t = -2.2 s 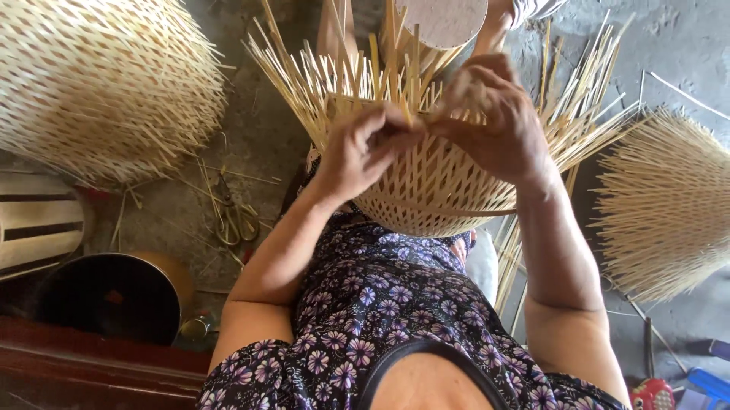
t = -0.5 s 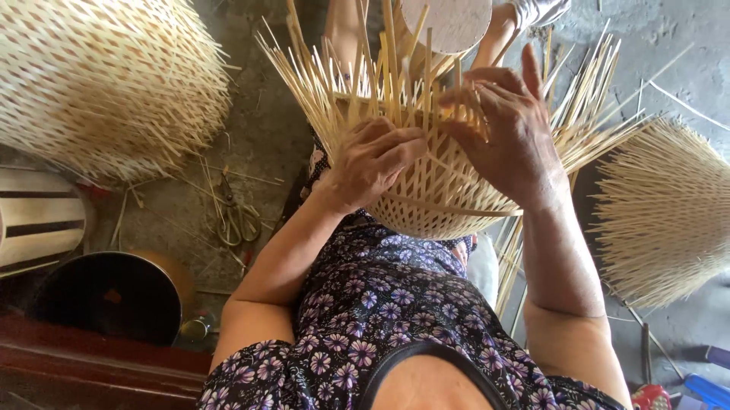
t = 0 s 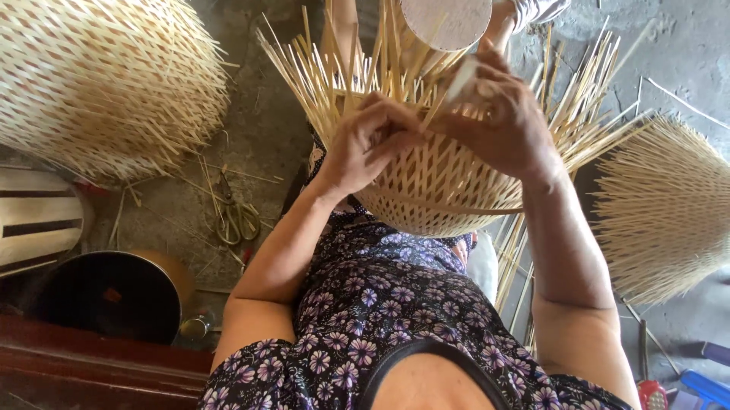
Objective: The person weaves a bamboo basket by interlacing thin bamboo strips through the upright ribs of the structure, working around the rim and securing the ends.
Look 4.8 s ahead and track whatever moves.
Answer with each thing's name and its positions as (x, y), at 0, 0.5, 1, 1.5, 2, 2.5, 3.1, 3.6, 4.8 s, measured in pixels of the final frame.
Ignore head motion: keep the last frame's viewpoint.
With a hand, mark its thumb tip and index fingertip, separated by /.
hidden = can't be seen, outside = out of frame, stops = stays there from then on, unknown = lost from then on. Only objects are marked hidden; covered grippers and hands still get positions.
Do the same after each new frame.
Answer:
bowl-shaped woven bamboo basket with hoop: (433, 165) (428, 159) (427, 161) (429, 166) (427, 161) (427, 162) (436, 165) (431, 173) (412, 185)
left hand: (417, 141)/(418, 135) (374, 121)/(369, 112) (402, 124)/(405, 122) (399, 139)/(399, 136) (370, 197)/(352, 142) (373, 160)/(362, 68) (367, 152)/(353, 67) (358, 152)/(335, 75) (315, 140)/(296, 94)
right hand: (432, 123)/(445, 118) (426, 107)/(443, 104) (422, 112)/(439, 107) (411, 124)/(424, 109) (416, 108)/(436, 90) (414, 115)/(435, 76) (539, 202)/(577, 146) (549, 172)/(547, 121) (471, 161)/(464, 136)

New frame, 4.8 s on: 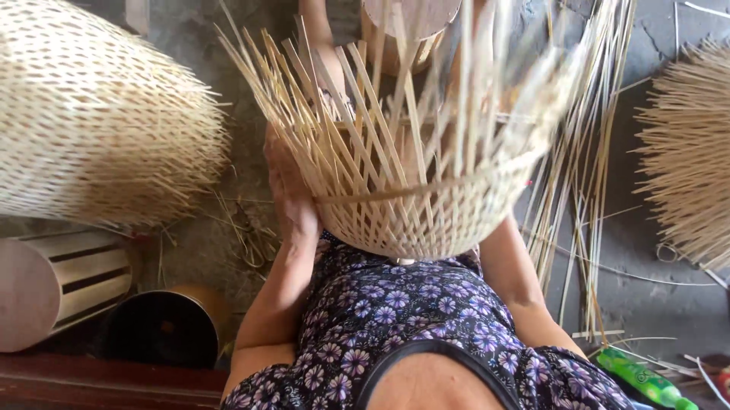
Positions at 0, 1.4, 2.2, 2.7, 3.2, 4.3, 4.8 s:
bowl-shaped woven bamboo basket with hoop: (408, 182) (415, 170) (420, 174) (416, 169) (422, 168) (438, 170) (430, 173)
left hand: (295, 158)/(273, 119) (395, 137)/(387, 89) (443, 133)/(445, 106) (428, 129)/(429, 83) (423, 131)/(434, 125) (442, 132)/(467, 128) (451, 144)/(444, 121)
right hand: (474, 146)/(467, 120) (421, 152)/(436, 103) (456, 144)/(453, 125) (451, 153)/(445, 143) (474, 135)/(482, 105) (523, 112)/(526, 102) (472, 139)/(478, 137)

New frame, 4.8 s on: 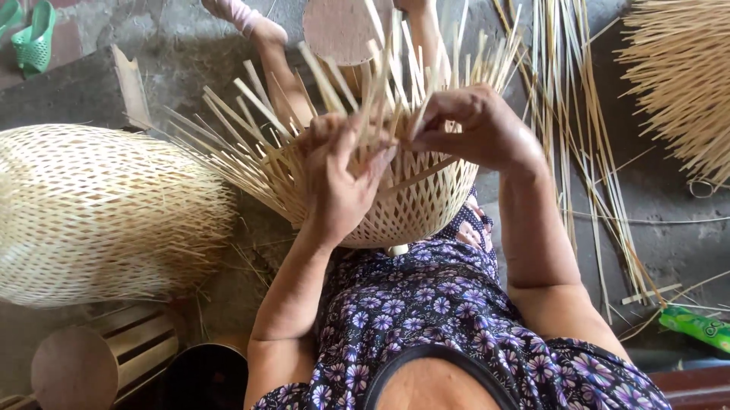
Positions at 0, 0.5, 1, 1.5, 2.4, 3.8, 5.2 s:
bowl-shaped woven bamboo basket with hoop: (382, 180) (381, 179) (381, 179) (376, 179) (376, 179) (370, 178) (358, 163)
left hand: (394, 147)/(376, 130) (387, 143)/(395, 125) (402, 152)/(392, 127) (398, 139)/(388, 125) (395, 146)/(387, 129) (401, 148)/(392, 142) (382, 128)/(377, 125)
right hand: (409, 136)/(413, 132) (404, 121)/(417, 124) (396, 124)/(403, 110) (417, 115)/(423, 82) (419, 116)/(426, 88) (387, 127)/(387, 102) (390, 105)/(393, 86)

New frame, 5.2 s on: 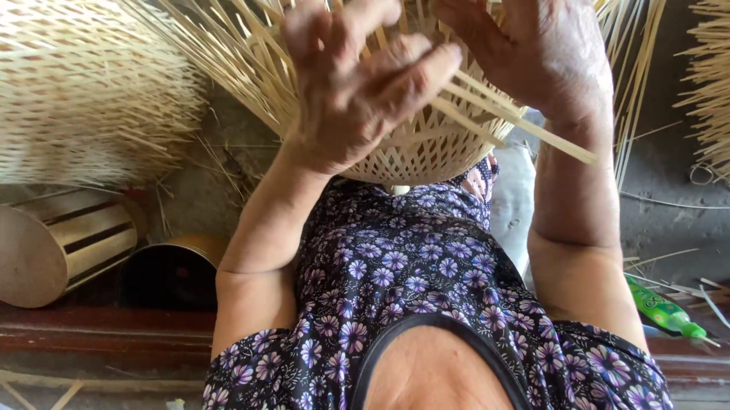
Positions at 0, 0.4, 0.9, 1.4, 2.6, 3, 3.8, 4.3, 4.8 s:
bowl-shaped woven bamboo basket with hoop: (394, 97) (393, 117) (392, 107) (380, 112) (399, 125) (404, 127) (389, 119) stops
left hand: (444, 54)/(447, 49) (416, 66)/(409, 27) (423, 45)/(416, 12) (389, 57)/(401, 53) (379, 67)/(371, 63) (384, 60)/(366, 62) (311, 59)/(297, 48) (358, 90)/(350, 76) (351, 91)/(339, 86)
right hand: (453, 21)/outside (416, 52)/(420, 25) (470, 21)/(470, 25) (475, 23)/(471, 9) (381, 57)/(377, 18) (386, 34)/(397, 19) (377, 23)/outside (370, 46)/outside (365, 73)/(375, 11)

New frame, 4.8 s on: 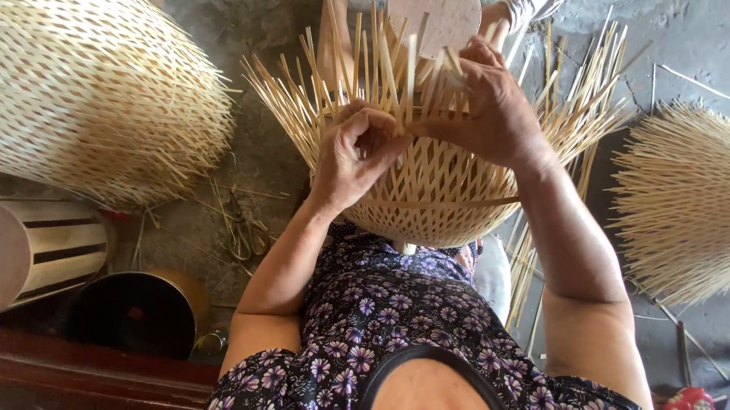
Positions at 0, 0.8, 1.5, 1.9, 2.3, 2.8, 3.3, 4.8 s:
left hand: (402, 144)/(394, 138) (392, 156)/(385, 139) (379, 133)/(376, 121) (390, 133)/(387, 105) (398, 120)/(398, 120) (396, 115)/(398, 102) (394, 178)/(372, 143) (403, 207)/(377, 112)
right hand: (416, 133)/(430, 96) (412, 108)/(423, 84) (417, 115)/(432, 80) (406, 132)/(427, 103) (405, 131)/(421, 101) (406, 121)/(419, 86) (403, 120)/(420, 83) (409, 116)/(433, 61)

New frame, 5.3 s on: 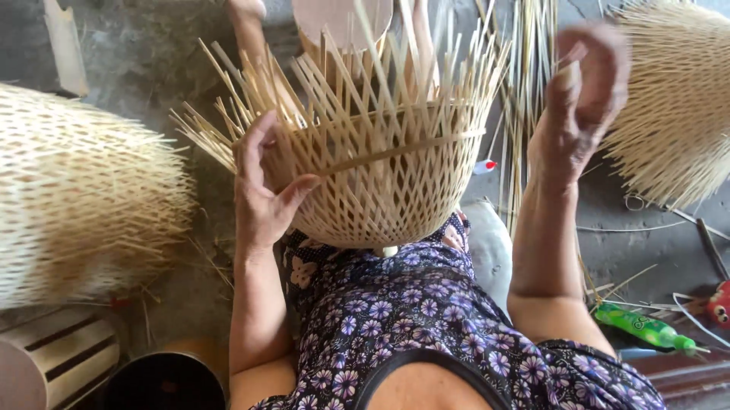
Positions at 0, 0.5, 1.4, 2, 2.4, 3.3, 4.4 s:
bowl-shaped woven bamboo basket with hoop: (371, 171) (380, 149) (389, 168) (358, 162) (381, 176) (390, 184) (386, 97)
left hand: (317, 186)/(272, 116) (303, 163)/(262, 112) (322, 29)/outside (255, 192)/(232, 146) (257, 178)/(212, 122) (303, 203)/(240, 126) (249, 86)/(232, 50)
right hand: (536, 81)/(561, 39) (476, 117)/(488, 84) (508, 109)/(487, 84) (452, 131)/(454, 115) (504, 150)/(506, 109) (511, 157)/(523, 100) (524, 71)/(491, 65)

